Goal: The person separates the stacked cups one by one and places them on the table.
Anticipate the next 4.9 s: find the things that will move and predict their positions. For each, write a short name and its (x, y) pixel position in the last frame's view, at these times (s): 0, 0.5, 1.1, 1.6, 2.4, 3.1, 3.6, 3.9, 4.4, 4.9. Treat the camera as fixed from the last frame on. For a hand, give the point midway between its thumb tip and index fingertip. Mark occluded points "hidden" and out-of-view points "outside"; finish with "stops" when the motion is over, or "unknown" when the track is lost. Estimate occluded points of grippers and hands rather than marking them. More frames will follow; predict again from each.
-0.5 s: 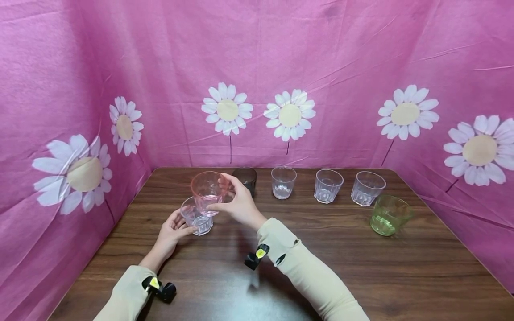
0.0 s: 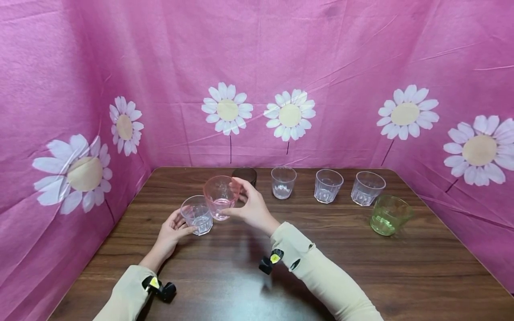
pink translucent cup: (222, 197) (238, 206) (260, 211) (280, 213) (315, 209) (336, 210) stops
clear faceted cup: (198, 216) (198, 216) (198, 216) (198, 216) (198, 216) (198, 216) (198, 216) (198, 216) (199, 215) (208, 211)
left hand: (194, 221) (194, 221) (194, 221) (195, 220) (195, 220) (194, 219) (195, 220) (195, 220) (196, 219) (206, 215)
right hand: (230, 196) (246, 205) (267, 211) (290, 212) (327, 208) (348, 206) (351, 210) (351, 210) (356, 210) (359, 206)

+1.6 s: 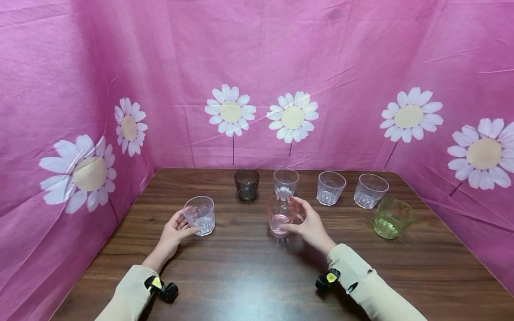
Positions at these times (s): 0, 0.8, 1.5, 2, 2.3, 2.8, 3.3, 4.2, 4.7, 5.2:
pink translucent cup: (282, 215) (317, 210) (338, 212) (341, 214) stops
clear faceted cup: (201, 217) (201, 217) (201, 217) (201, 217) (201, 217) (202, 215) (211, 212) (252, 206) (273, 206) (290, 209)
left hand: (197, 221) (197, 221) (197, 220) (197, 220) (197, 220) (199, 220) (208, 216) (250, 209) (273, 208) (289, 211)
right hand: (292, 213) (330, 210) (351, 208) (354, 212) (354, 212) (359, 212) (362, 208) (354, 217) (346, 232) (334, 246)

